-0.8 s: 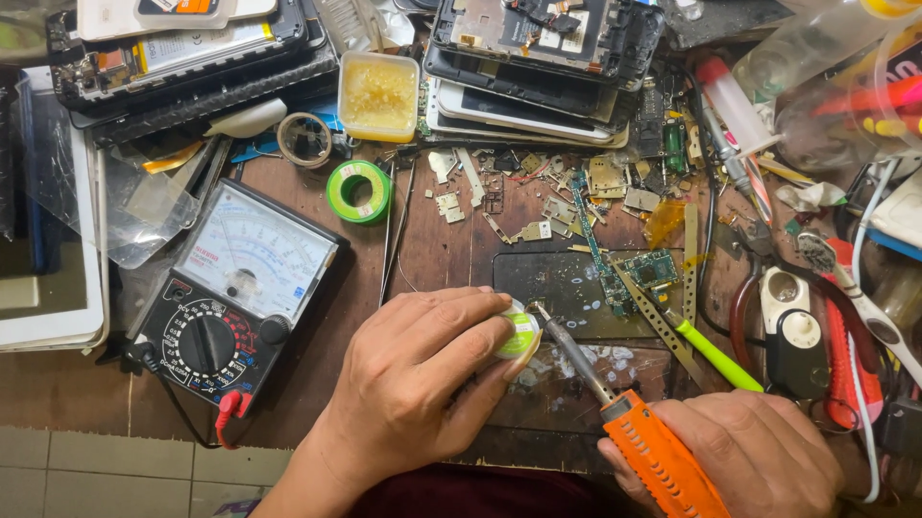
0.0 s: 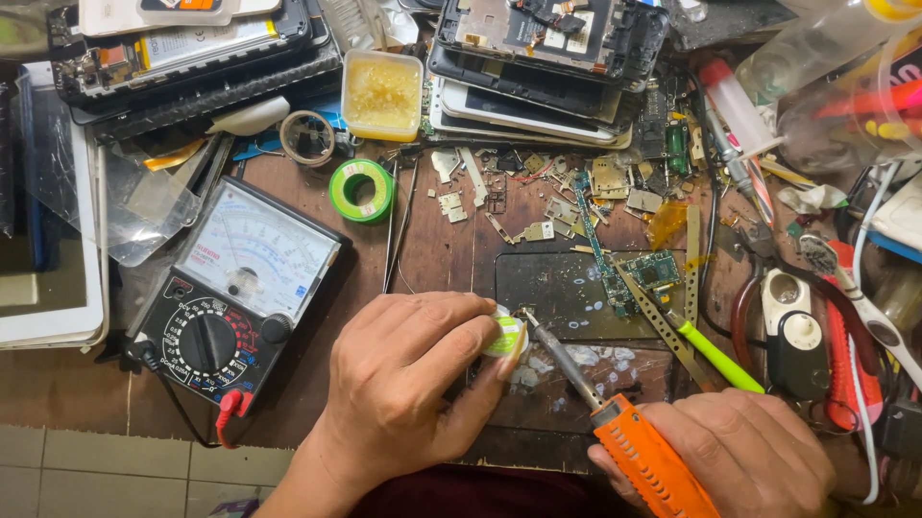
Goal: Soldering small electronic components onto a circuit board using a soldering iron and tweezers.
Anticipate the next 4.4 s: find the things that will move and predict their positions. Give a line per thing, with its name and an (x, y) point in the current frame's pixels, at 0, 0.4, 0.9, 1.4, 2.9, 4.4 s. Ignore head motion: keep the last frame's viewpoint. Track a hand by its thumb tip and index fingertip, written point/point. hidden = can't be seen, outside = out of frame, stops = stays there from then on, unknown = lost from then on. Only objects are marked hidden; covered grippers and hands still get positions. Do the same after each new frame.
orange-handled soldering iron: (618, 420) (612, 423) (648, 423) (686, 426) (700, 434) (742, 427)
white and green desoldering wick spool: (503, 338) (495, 338) (486, 331) (413, 295) (424, 309) (398, 277)
left hand: (512, 345)/(494, 334) (503, 342)/(483, 336) (492, 340)/(473, 331) (415, 330)/(404, 295) (413, 318)/(475, 296) (442, 292)/(433, 248)
right hand: (594, 436)/(637, 412) (587, 443)/(632, 412) (622, 445)/(669, 405) (660, 451)/(711, 417) (670, 454)/(716, 428) (706, 454)/(749, 462)

